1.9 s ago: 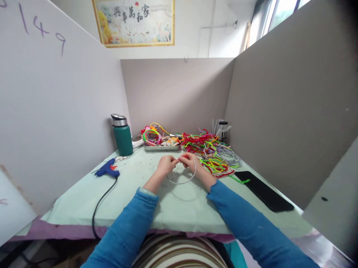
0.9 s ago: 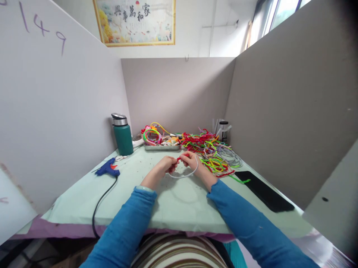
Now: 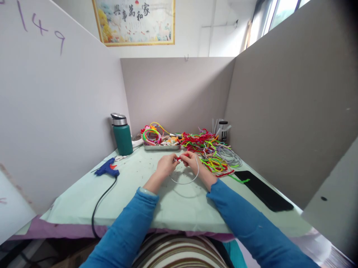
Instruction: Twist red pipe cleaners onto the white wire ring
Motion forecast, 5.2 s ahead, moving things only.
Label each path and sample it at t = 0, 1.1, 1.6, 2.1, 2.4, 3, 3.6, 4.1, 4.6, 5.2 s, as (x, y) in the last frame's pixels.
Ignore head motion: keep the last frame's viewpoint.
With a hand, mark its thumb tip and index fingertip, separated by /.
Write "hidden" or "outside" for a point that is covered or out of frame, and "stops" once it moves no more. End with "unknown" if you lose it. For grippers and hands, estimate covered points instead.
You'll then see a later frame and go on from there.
white wire ring: (184, 170) (182, 169) (173, 171) (180, 174) (180, 173) (177, 172) (177, 179) (179, 185) stops
red pipe cleaner: (179, 159) (179, 159) (175, 159) (176, 158) (177, 159) (180, 157) (182, 164) (186, 172) stops
short red pipe cleaner: hidden hidden hidden hidden hidden hidden hidden (189, 157) (181, 159) (180, 159)
left hand: (179, 162)/(178, 162) (180, 159)/(177, 164) (175, 159)/(172, 162) (178, 157)/(175, 160) (178, 158)/(176, 160) (177, 158)/(174, 161) (178, 162)/(174, 165) (183, 171)/(180, 174) (182, 159)/(182, 160) (180, 157)/(178, 160)
right hand: (180, 156)/(182, 159) (180, 157)/(180, 159) (175, 157)/(176, 160) (178, 157)/(179, 158) (179, 157)/(179, 158) (178, 158)/(177, 158) (195, 157)/(198, 159) (191, 156)/(191, 158) (180, 158)/(182, 160) (181, 158)/(184, 162)

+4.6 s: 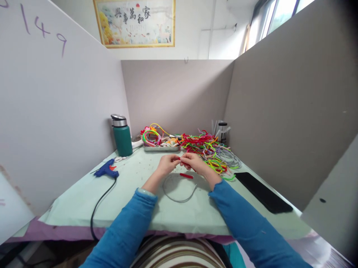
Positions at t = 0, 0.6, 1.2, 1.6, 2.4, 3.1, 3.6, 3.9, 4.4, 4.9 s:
left hand: (181, 161)/(182, 161) (180, 158)/(178, 162) (176, 161)/(173, 163) (177, 159)/(178, 156) (178, 162)/(176, 163) (177, 159)/(178, 158) (174, 158)/(172, 161) (181, 159)/(178, 160) (168, 155)/(168, 154) (176, 160)/(177, 161)

